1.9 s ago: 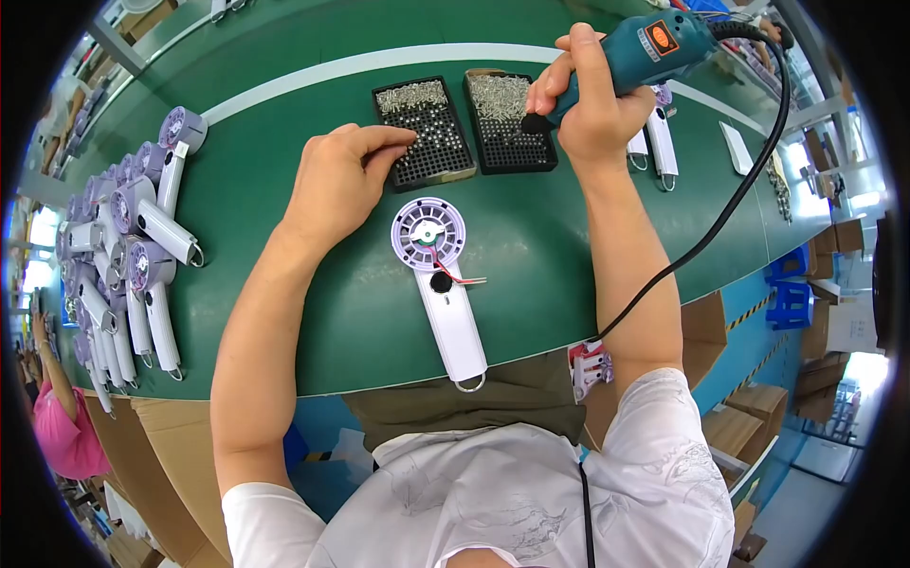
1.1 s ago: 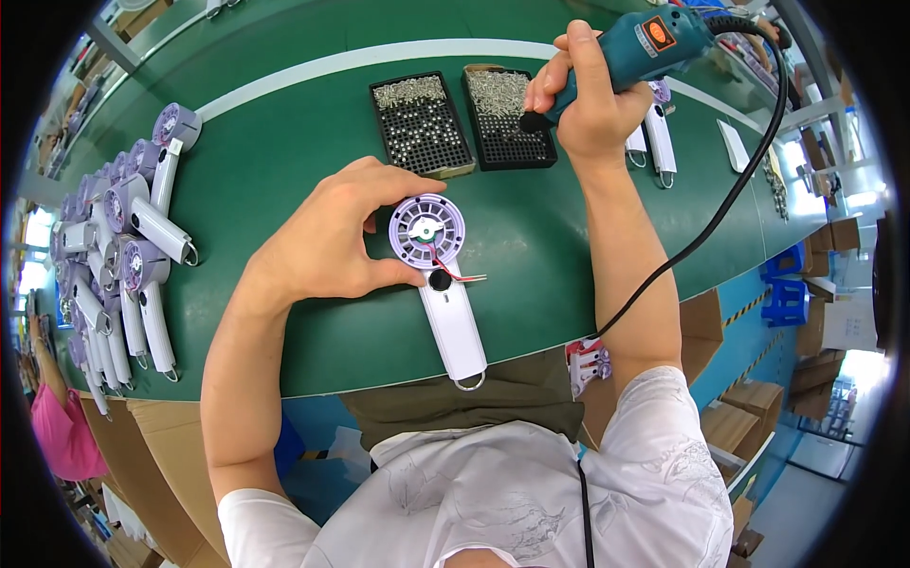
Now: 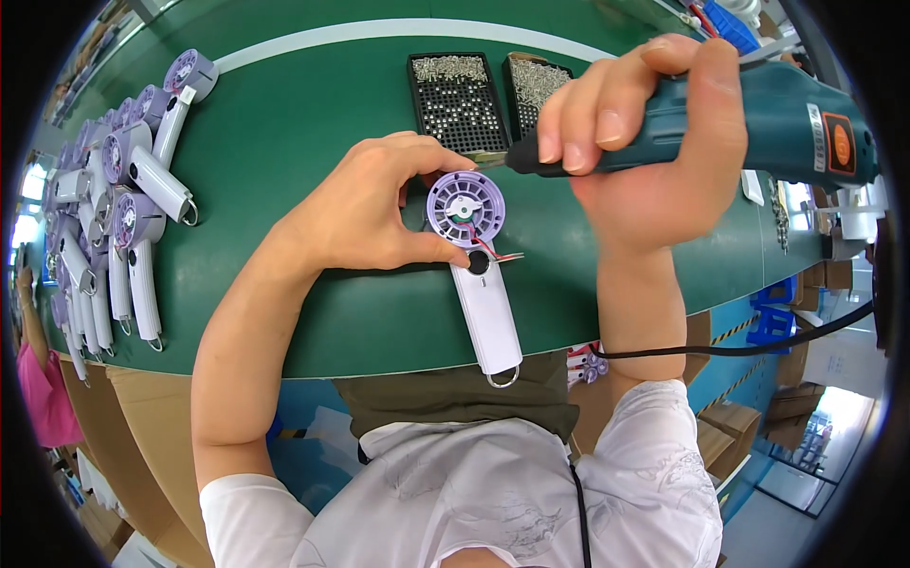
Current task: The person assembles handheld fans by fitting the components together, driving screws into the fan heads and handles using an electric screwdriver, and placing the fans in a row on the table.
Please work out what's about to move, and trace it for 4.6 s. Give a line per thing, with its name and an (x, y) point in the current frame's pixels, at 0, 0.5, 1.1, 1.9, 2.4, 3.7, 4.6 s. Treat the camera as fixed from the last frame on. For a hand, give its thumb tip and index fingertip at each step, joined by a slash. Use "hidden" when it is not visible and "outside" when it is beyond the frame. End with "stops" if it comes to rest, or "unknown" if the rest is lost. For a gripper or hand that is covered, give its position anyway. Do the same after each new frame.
teal electric screwdriver: (704, 131) (677, 101) (578, 72) (628, 34) (612, 34) (703, 108) (687, 94)
right hand: (737, 75)/(653, 33) (668, 50)/(587, 33) (492, 43)/(490, 80) outside/(564, 4) outside/(549, 8) (713, 60)/(634, 47) (692, 45)/(601, 29)

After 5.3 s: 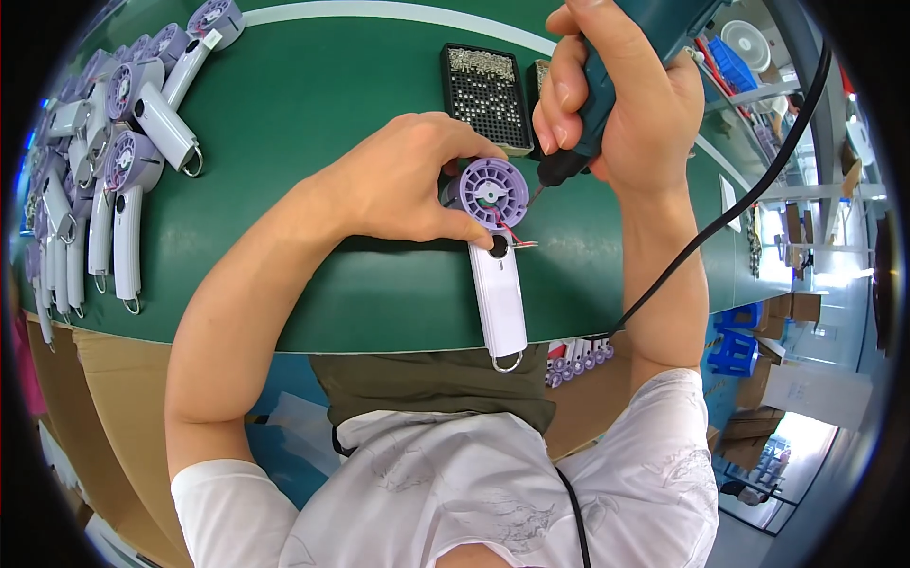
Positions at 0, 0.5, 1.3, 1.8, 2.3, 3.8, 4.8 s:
teal electric screwdriver: (626, 60) (612, 59) (663, 151) (502, 234) (507, 242) (716, 153) (571, 172)
white and purple handheld fan: (496, 256) (500, 255) (474, 248) (451, 235) (461, 203) (693, 185) (693, 185)
white and purple handheld fan: hidden hidden hidden hidden hidden (59, 126) (371, 87)
left hand: (482, 245)/(500, 161) (482, 247)/(492, 159) (475, 240)/(491, 167) (452, 214)/(475, 156) (477, 210)/(497, 161) unknown
right hand: outside/(553, 31) outside/(525, 42) (575, 121)/(579, 126) (502, 282)/(544, 213) (513, 286)/(537, 232) (675, 122)/(654, 101) (508, 221)/(482, 194)

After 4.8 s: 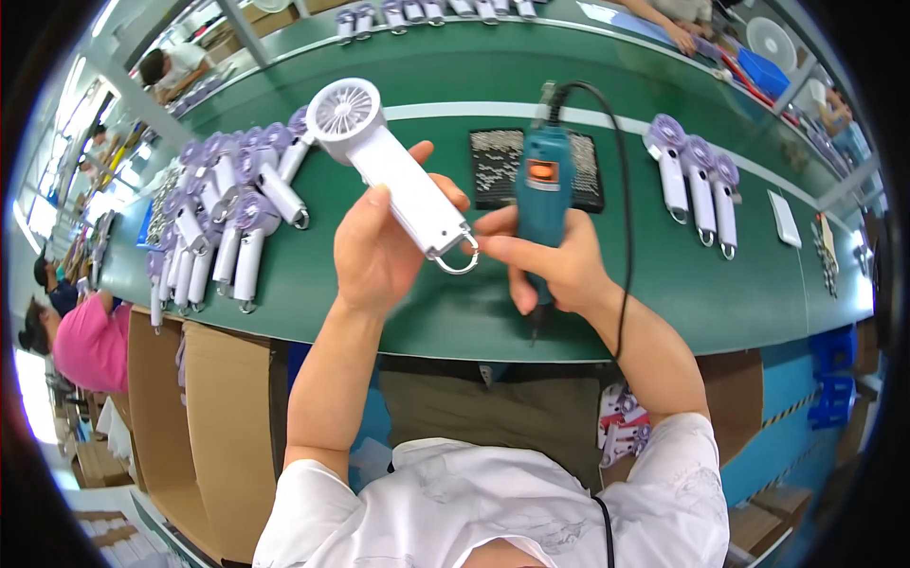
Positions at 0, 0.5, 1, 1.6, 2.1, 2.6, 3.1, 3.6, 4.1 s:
teal electric screwdriver: (543, 206) (555, 206) (609, 139) (539, 83) (547, 92) (542, 97) (544, 97) (560, 93) (478, 127)
white and purple handheld fan: (394, 170) (447, 169) (431, 145) (445, 173) stops
left hand: (371, 183)/(426, 146) (452, 202)/(479, 183) (446, 154)/(457, 171) (466, 188)/(467, 208) (464, 185)/(465, 206) (462, 186)/(465, 206) (463, 185)/(465, 207) (466, 183)/(467, 206) (469, 179)/(471, 203)
right hand: (492, 245)/(483, 232) (491, 257)/(495, 231) (685, 120)/(560, 128) (619, 56)/(520, 61) (603, 71)/(553, 74) (597, 75)/(550, 82) (599, 73)/(555, 84) (580, 66)/(537, 82) (585, 98)/(491, 101)

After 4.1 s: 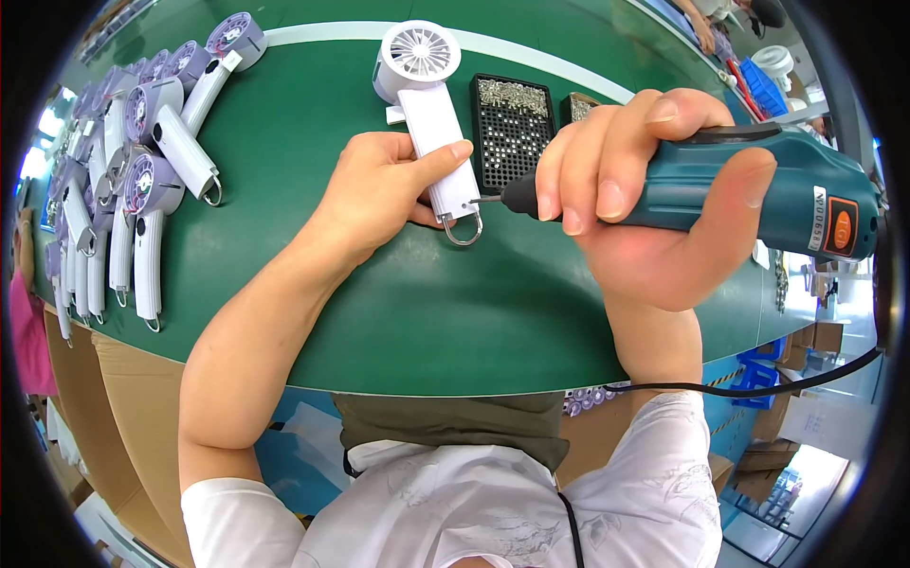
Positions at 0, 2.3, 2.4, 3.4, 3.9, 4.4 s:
teal electric screwdriver: (697, 185) (599, 269) (597, 270) (613, 287) stops
white and purple handheld fan: (434, 128) (375, 201) (385, 208) (386, 247) stops
left hand: (468, 144)/(456, 173) (405, 231)/(367, 254) (413, 247)/(360, 247) outside outside (445, 240)/(359, 228)
right hand: (783, 183)/(671, 101) (582, 265)/(598, 224) (589, 272)/(608, 227) (565, 531)/(568, 514) (736, 312)/(748, 296) (634, 305)/(640, 285)

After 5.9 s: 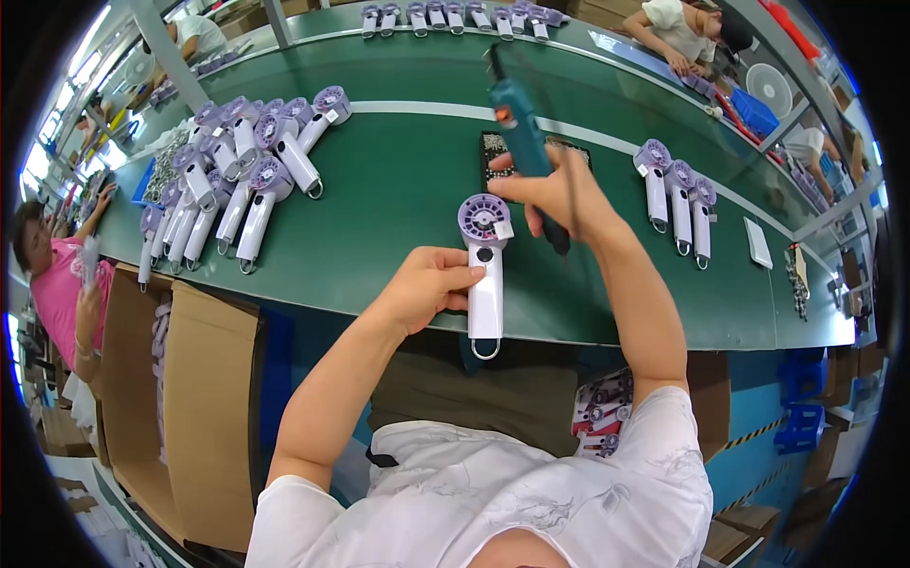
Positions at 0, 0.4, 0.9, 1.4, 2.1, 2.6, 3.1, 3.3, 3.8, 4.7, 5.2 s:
teal electric screwdriver: (529, 153) (526, 178) (572, 150) (612, 90) (604, 116) (601, 118) (604, 117) (617, 119) (615, 122) (612, 131) (608, 131)
white and purple handheld fan: (485, 270) (497, 276) (504, 274) (523, 274) (517, 257) stops
left hand: (484, 267)/(491, 268) (496, 278)/(474, 286) (497, 266)/(493, 202) (517, 262)/(519, 214) (510, 251)/(515, 203) (508, 252)/(514, 203) (508, 252)/(511, 203) (510, 250)/(514, 199) (512, 251)/(517, 199) (507, 212)/(508, 199) (508, 214)/(508, 202)
right hand: (501, 187)/(505, 174) (507, 211)/(513, 197) (596, 125)/(544, 139) (671, 84)/(579, 44) (573, 88)/(564, 100) (572, 90)/(561, 105) (576, 95)/(563, 103) (624, 87)/(583, 90) unknown

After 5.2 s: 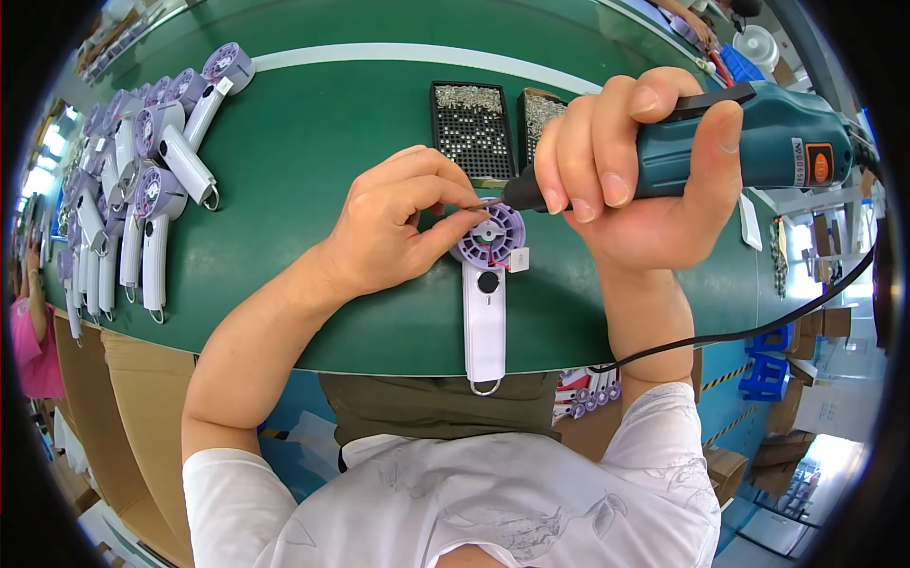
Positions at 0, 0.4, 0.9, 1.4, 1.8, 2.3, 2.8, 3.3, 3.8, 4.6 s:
teal electric screwdriver: (682, 151) (687, 153) (697, 157) (659, 147) (612, 145) (546, 130) (753, 154) (700, 134) (675, 135) (710, 141)
left hand: (473, 215)/(475, 202) (472, 208)/(476, 197) (468, 268)/(494, 190) (472, 262)/(473, 221) (480, 258)/(489, 202) (469, 257)/(475, 209) (470, 260)/(485, 192) (466, 265)/(483, 185) (461, 267)/(483, 188) (482, 268)/(491, 189)
right hand: (751, 128)/(652, 107) (745, 126)/(642, 105) (718, 116)/(579, 116) (645, 123)/(534, 127) (495, 166)/(480, 170) (433, 190)/(451, 197) (769, 130)/(684, 83) (697, 80)/(669, 88) (672, 77)/(648, 94) (719, 100)/(683, 96)

